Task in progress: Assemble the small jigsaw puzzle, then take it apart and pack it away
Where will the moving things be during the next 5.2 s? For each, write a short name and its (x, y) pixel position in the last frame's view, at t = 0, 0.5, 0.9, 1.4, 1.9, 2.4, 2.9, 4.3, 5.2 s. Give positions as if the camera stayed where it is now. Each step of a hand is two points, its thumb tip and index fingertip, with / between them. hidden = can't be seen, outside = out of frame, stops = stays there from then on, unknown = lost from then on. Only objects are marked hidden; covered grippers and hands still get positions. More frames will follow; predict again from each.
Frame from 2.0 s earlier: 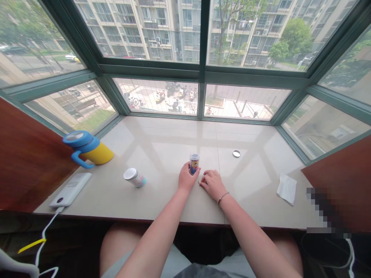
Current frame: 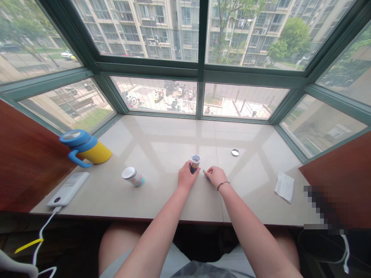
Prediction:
tiny jigsaw puzzle pieces: (205, 173) (203, 175) (204, 177) (210, 176) (208, 178) stops
left hand: (199, 169)/(194, 163) (198, 169)/(193, 163) (198, 169)/(191, 162) (191, 171)/(188, 167) (206, 181)/(205, 183) stops

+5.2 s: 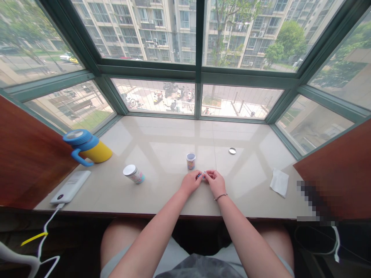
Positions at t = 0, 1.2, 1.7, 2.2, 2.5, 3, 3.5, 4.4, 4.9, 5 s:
left hand: (203, 176)/(204, 178) (202, 175)/(204, 176) (202, 174)/(203, 176) (201, 174)/(202, 176) (201, 174)/(202, 177) (201, 174)/(204, 176) (201, 176)/(205, 174) (200, 175)/(204, 169) (204, 177)/(204, 173) (204, 178)/(203, 173)
right hand: (205, 174)/(207, 173) (206, 173)/(207, 174) (206, 173)/(207, 174) (205, 174)/(206, 175) (204, 174)/(205, 175) (205, 174)/(206, 175) (205, 175)/(205, 173) (204, 176)/(203, 173) (204, 167)/(205, 168) (202, 162)/(203, 163)

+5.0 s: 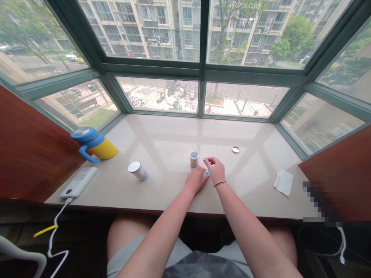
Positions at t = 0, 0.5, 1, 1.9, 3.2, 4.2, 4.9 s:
right hand: (205, 160)/(206, 161) (201, 151)/(202, 150) (211, 171)/(211, 168) (209, 172)/(209, 174) (211, 173)/(208, 173) (211, 173)/(211, 173) (211, 171)/(212, 171)

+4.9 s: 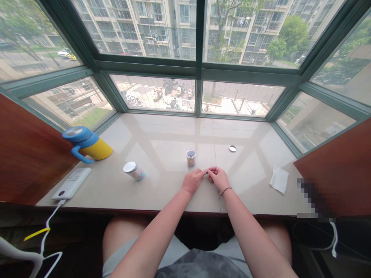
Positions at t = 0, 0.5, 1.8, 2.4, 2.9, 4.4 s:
round silver can lid: (232, 148) (232, 148) (232, 148) (232, 148) (232, 148) (206, 157)
tiny jigsaw puzzle pieces: (207, 172) (206, 165) (205, 171) (205, 171) (205, 159) hidden
left hand: (203, 175)/(206, 171) (203, 174)/(203, 173) (201, 173)/(202, 172) (200, 172)/(202, 171) (201, 172)/(201, 171) (199, 171)/(198, 175)
right hand: (208, 171)/(209, 170) (207, 163)/(207, 162) (209, 169)/(210, 167) (207, 172)/(207, 171) (206, 160)/(206, 160) (208, 160)/(207, 154)

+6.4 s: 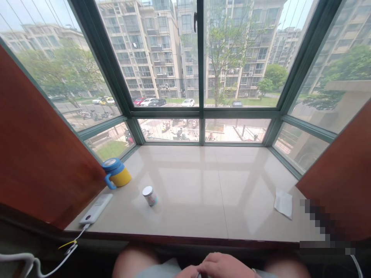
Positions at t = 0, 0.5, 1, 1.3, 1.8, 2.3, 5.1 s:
small puzzle can with dark blue and orange label: hidden hidden outside outside outside outside (139, 179)
round silver can lid: hidden hidden outside outside outside outside (136, 174)
small puzzle can with pastel pink and blue label: (150, 196) (150, 196) (150, 196) (150, 196) (150, 196) (150, 196) (144, 186)
right hand: outside outside outside outside outside (213, 273)/(211, 260) unknown

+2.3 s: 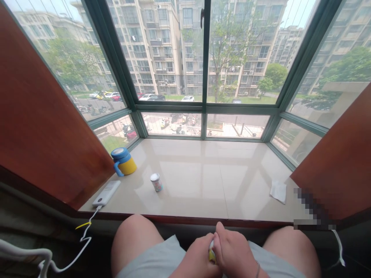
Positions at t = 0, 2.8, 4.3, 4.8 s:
small puzzle can with dark blue and orange label: (212, 253) (147, 165) stops
round silver can lid: (213, 245) (144, 161) stops
small puzzle can with pastel pink and blue label: (157, 183) (152, 172) (197, 177) (203, 184)
left hand: (224, 271)/(224, 252) (153, 168)/(149, 164) (196, 179)/(191, 175) (204, 190)/(204, 176)

